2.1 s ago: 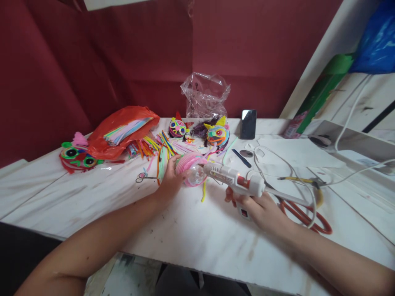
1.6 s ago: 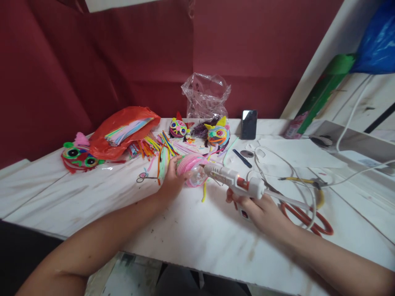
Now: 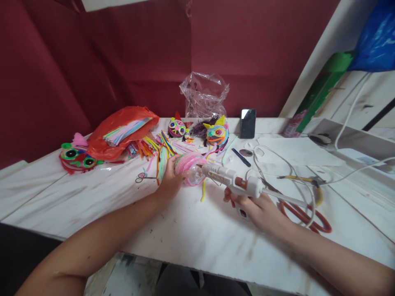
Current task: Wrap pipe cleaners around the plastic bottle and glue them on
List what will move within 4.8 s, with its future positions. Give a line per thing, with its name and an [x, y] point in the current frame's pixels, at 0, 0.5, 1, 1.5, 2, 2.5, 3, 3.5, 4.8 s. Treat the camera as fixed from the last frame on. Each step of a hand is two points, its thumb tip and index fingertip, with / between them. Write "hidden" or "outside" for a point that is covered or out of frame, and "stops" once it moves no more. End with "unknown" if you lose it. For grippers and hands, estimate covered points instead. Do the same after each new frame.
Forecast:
plastic bottle wrapped in pipe cleaners: [191, 169] [190, 167] [190, 168] [195, 176] [194, 175] [195, 174] [196, 175] stops
white hot glue gun: [235, 180] [254, 158] [255, 168] [254, 174] stops
left hand: [189, 170]/[181, 157] [185, 166]/[178, 155] [186, 165]/[181, 156] [194, 174]/[188, 160] [194, 177]/[187, 159] [197, 180]/[189, 159] [198, 184]/[190, 160] stops
right hand: [234, 195]/[228, 201] [252, 170]/[249, 171] [256, 174]/[261, 173] [207, 172]/[204, 169] [206, 176]/[206, 178] [208, 176]/[210, 178] [210, 176]/[212, 178] [208, 179]/[209, 181] [207, 182]/[207, 186]

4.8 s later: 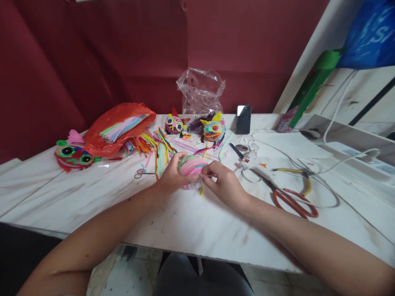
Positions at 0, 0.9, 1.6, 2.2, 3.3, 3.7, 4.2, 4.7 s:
left hand: [197, 176]/[187, 156] [196, 175]/[186, 157] [197, 176]/[188, 157] [196, 173]/[188, 158] [192, 168]/[185, 158] [190, 167]/[183, 157] [194, 171]/[185, 161] [189, 168]/[185, 162]
right hand: [205, 175]/[205, 178] [205, 175]/[204, 176] [204, 174]/[204, 177] [204, 174]/[205, 178] [208, 167]/[211, 176] [210, 167]/[211, 174] [209, 169]/[211, 173] [222, 154]/[224, 162]

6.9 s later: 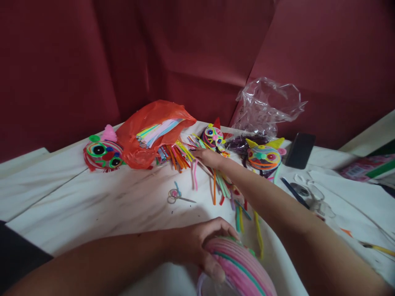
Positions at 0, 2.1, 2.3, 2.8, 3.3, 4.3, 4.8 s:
plastic bottle wrapped in pipe cleaners: [235, 271] [234, 275] [236, 277] [233, 272] [235, 274] [236, 282] [232, 276]
bunch of multicolored pipe cleaners: [216, 173] [220, 164] [221, 167] [218, 177] [216, 163] [204, 162] [204, 162]
light pink pipe cleaner: hidden hidden hidden hidden [204, 127] [210, 140] [222, 134]
left hand: outside/[234, 244] outside/[233, 240] outside/[233, 239] outside/[234, 239] outside/[233, 240] [225, 294]/[233, 240] [216, 274]/[229, 233]
right hand: [197, 158]/[195, 161] [213, 119]/[213, 124] [203, 135]/[205, 141] [195, 154]/[197, 151] [202, 130]/[201, 133] [209, 146]/[208, 146] [220, 137]/[216, 140]

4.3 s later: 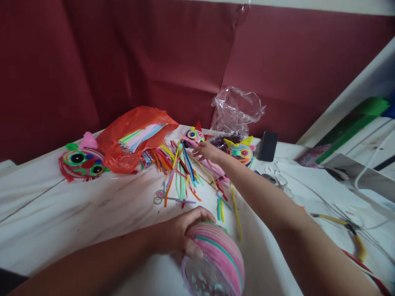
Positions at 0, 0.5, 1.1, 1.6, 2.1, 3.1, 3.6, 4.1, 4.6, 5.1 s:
plastic bottle wrapped in pipe cleaners: [214, 259] [211, 257] [205, 216] [234, 209] [255, 208] [249, 214] stops
light pink pipe cleaner: [192, 143] [202, 137] [217, 157] [262, 214] [261, 209] [252, 210] [250, 219] [248, 218] [249, 208] [249, 216]
left hand: [202, 267]/[213, 227] [196, 255]/[210, 222] [197, 213]/[200, 194] [238, 211]/[220, 185] [252, 214]/[234, 183] [251, 217]/[230, 193] [251, 221]/[231, 192] [247, 220]/[230, 191] [245, 214]/[227, 191] [248, 217]/[228, 191]
right hand: [192, 148]/[191, 148] [200, 139]/[198, 142] [221, 160]/[221, 158] [272, 219]/[269, 216] [280, 217]/[283, 225] [268, 217]/[267, 221] [267, 220]/[268, 226] [266, 220]/[268, 225] [271, 214]/[266, 212] [265, 220]/[269, 226]

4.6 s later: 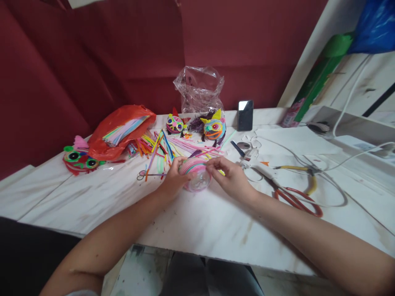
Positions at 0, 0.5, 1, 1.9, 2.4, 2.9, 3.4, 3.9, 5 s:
white hot glue gun: [251, 163] [251, 163] [251, 163] [250, 162] [254, 152] [233, 175] stops
left hand: [195, 174]/[187, 161] [198, 175]/[187, 161] [196, 174]/[188, 160] [189, 165]/[185, 158] [189, 164]/[186, 159] [189, 164]/[186, 159] [190, 166]/[185, 159] stops
right hand: [210, 169]/[207, 168] [208, 174]/[210, 178] [211, 166]/[211, 169] [253, 167]/[255, 164] [248, 164]/[239, 166] [229, 184]/[225, 188] [230, 185]/[229, 191] stops

